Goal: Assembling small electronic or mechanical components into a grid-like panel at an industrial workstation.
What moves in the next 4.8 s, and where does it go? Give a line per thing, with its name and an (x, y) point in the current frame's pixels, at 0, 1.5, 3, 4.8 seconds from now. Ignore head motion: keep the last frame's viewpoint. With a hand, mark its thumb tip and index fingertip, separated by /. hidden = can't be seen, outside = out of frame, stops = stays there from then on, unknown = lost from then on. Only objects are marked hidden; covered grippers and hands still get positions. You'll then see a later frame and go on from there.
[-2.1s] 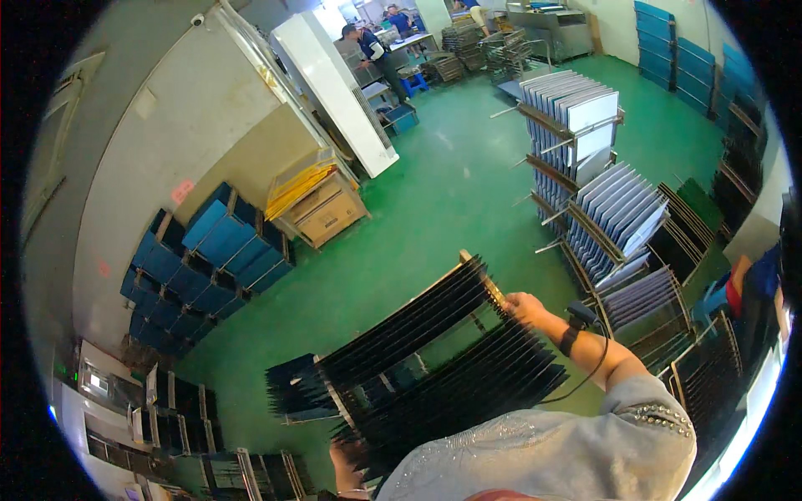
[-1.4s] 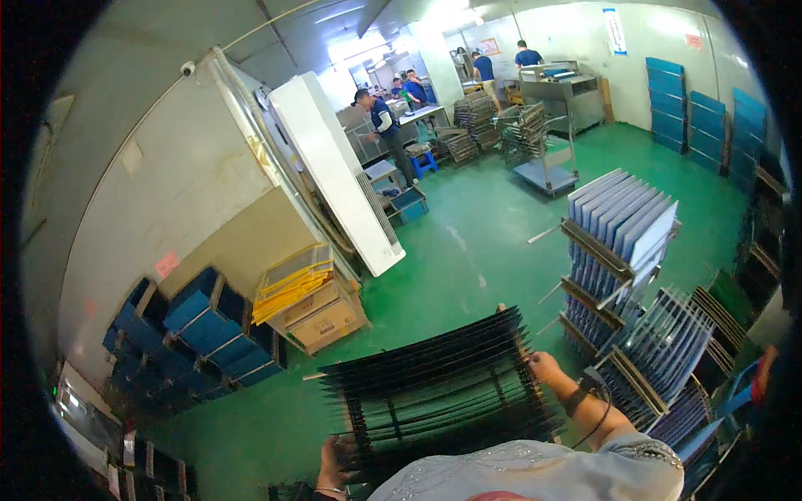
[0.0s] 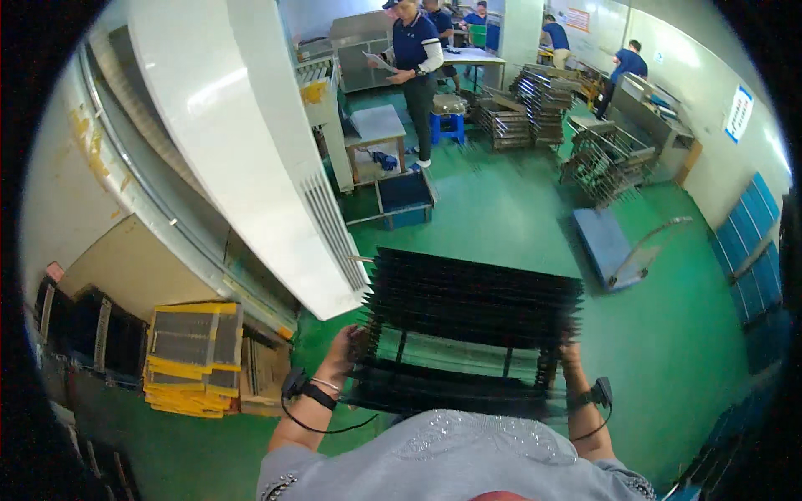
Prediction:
metal rack of dark panels: (466, 336) (435, 244) (414, 240) (414, 240)
left hand: (351, 325)/(364, 329) (378, 257)/(385, 259) (509, 414)/(513, 414) unknown
right hand: (556, 337)/(554, 337) (480, 238)/(479, 238) (369, 333)/(368, 336) outside

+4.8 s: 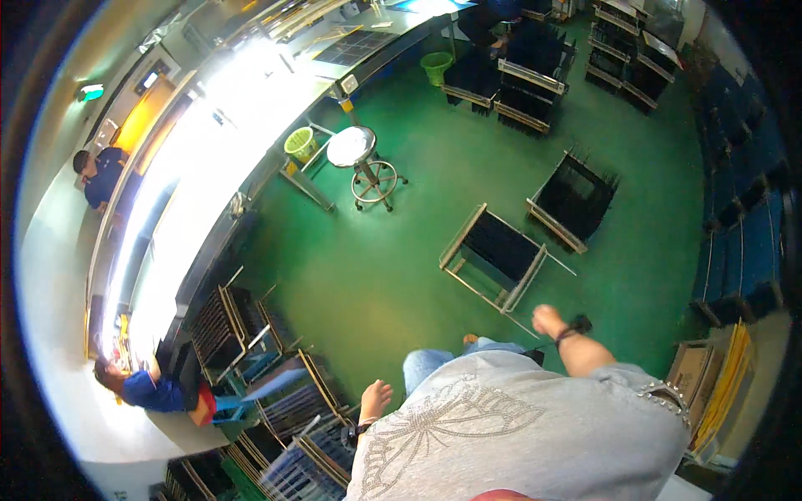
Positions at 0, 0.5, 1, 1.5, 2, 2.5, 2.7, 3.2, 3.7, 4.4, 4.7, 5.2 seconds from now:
metal rack of dark blue panels: (573, 200) (573, 200) (573, 200) (573, 200) (573, 200) (569, 202) (566, 196) (536, 185) (507, 169) (451, 127) stops
left hand: (380, 382)/(383, 382) (299, 299)/(297, 302) (367, 163)/(369, 167) (428, 86)/(427, 90) (525, 160)/(525, 165) (546, 186)/(544, 187) (545, 184)/(544, 185) (505, 174)/(505, 176) (476, 165)/(475, 167) (428, 124)/(428, 129) (405, 128)/(406, 136) (399, 143)/(401, 149)
right hand: (532, 312)/(533, 318) (462, 252)/(464, 260) (482, 236)/(489, 238) (510, 186)/(506, 195) (527, 241)/(528, 243) (540, 247)/(540, 247) (532, 246)/(535, 245) (501, 230)/(497, 232) (477, 231)/(473, 232) (421, 179)/(420, 181) (412, 170)/(411, 171) (486, 169)/(484, 175)

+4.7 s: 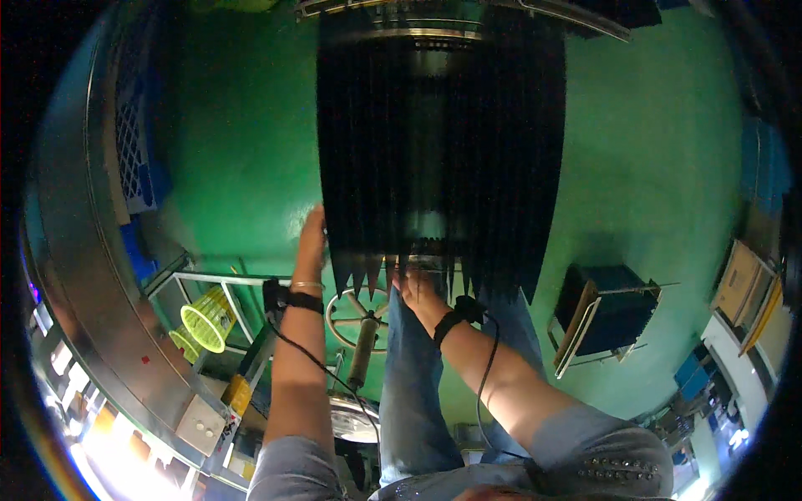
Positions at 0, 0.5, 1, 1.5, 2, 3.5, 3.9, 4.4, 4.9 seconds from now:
metal rack of dark blue panels: (439, 150) (456, 149) (459, 159) (387, 159) (398, 147) (388, 155) stops
round metal rolling stool: (357, 382) (357, 382) (357, 382) (357, 382) (357, 382) (365, 361) (371, 350) (411, 393) (404, 401)
left hand: (324, 205)/(336, 206) (346, 243)/(352, 236) (367, 244)/(375, 248) (324, 269)/(329, 265) (331, 258)/(341, 257) (283, 488)/(262, 492) (239, 452)/(217, 448) (242, 462)/(223, 453) unknown
right hand: (412, 262)/(408, 258) (575, 215)/(564, 212) (557, 162)/(551, 161) (516, 153)/(514, 149) (519, 159)/(517, 154) (392, 382)/(411, 350) (382, 351)/(395, 313) (416, 394)/(428, 367) (401, 397)/(411, 378)

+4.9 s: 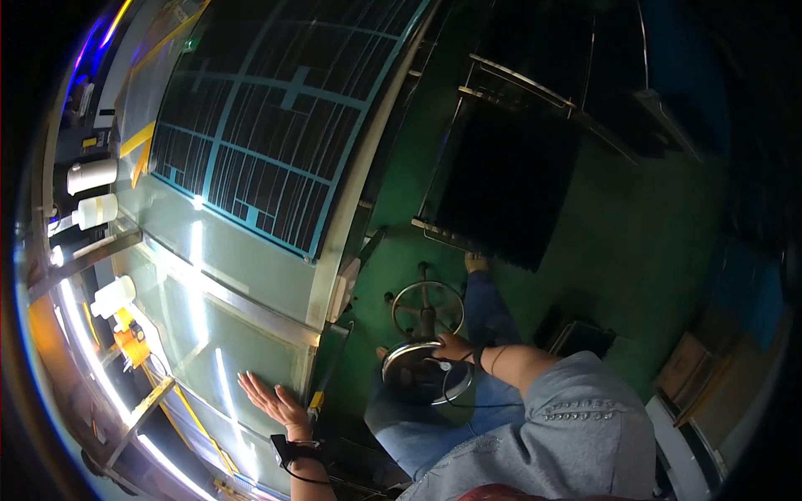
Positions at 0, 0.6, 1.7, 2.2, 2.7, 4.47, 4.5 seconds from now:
round metal rolling stool: (426, 363) (361, 344) hidden hidden (331, 348) hidden hidden
plain blue panel: hidden hidden hidden (562, 194) outside (256, 421) (255, 418)
right hand: (431, 355)/(439, 343) (342, 311)/(354, 315) (442, 162)/(449, 168) (599, 211)/(600, 229) (675, 499)/(648, 492) (266, 446)/(296, 457) (269, 444)/(299, 455)

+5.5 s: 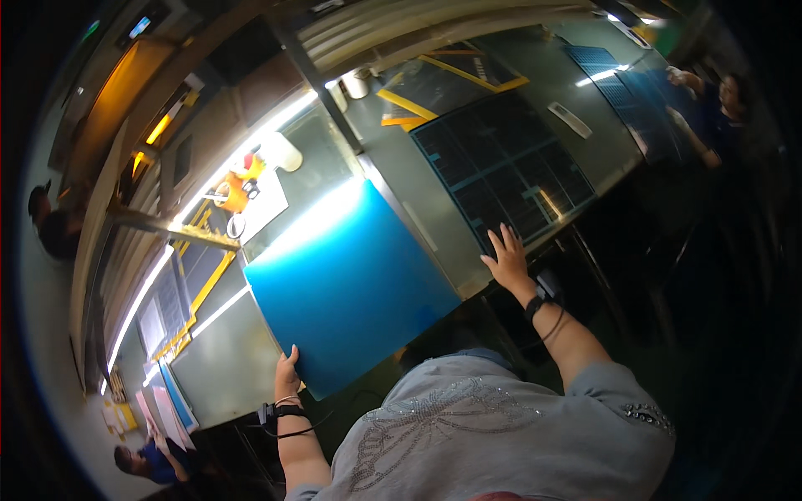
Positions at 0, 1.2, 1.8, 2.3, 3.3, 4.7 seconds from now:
plain blue panel: (347, 286) (320, 294) (410, 238) (357, 269) (345, 280) (345, 280)
black grid-patterned film: (504, 169) (504, 169) (504, 169) (504, 169) (519, 216) (504, 212)
plain blue panel: (511, 186) (511, 186) (511, 186) (511, 186) (508, 216) (502, 211)
left hand: (292, 345)/(297, 343) (274, 317)/(285, 315) (324, 339)/(327, 342) (363, 328)/(341, 304) (459, 294)/(458, 260) (442, 245)/(481, 248)
right hand: (483, 258)/(491, 231) (398, 330)/(367, 312) (516, 294)/(508, 280) (386, 341)/(381, 348) (579, 244)/(574, 242) (488, 330)/(496, 300)

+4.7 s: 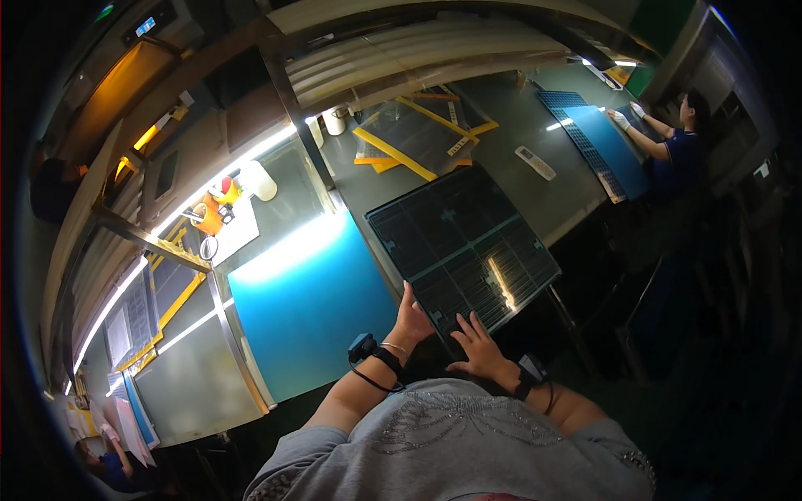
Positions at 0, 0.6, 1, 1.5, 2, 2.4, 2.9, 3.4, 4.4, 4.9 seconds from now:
black grid-patterned film: (464, 250) (465, 256) (442, 258) (408, 261) (323, 308) (308, 330) (310, 319) (315, 318) (310, 320) (307, 318)
left hand: (405, 282)/(442, 286) (403, 281)/(433, 282) (420, 292)/(419, 290) (316, 276)/(361, 274) (281, 374)/(287, 375) (262, 394)/(264, 391) (278, 402)/(278, 402) (276, 402)/(275, 402) (271, 399)/(267, 405) (284, 399)/(278, 403)
right hand: (449, 365)/(456, 336) (478, 314)/(479, 318) (572, 233)/(576, 234) (507, 330)/(509, 319) (446, 350)/(445, 348) (414, 351)/(415, 354) (419, 336)/(426, 339) (419, 338)/(426, 341) (422, 338)/(428, 342) (435, 333)/(440, 337)

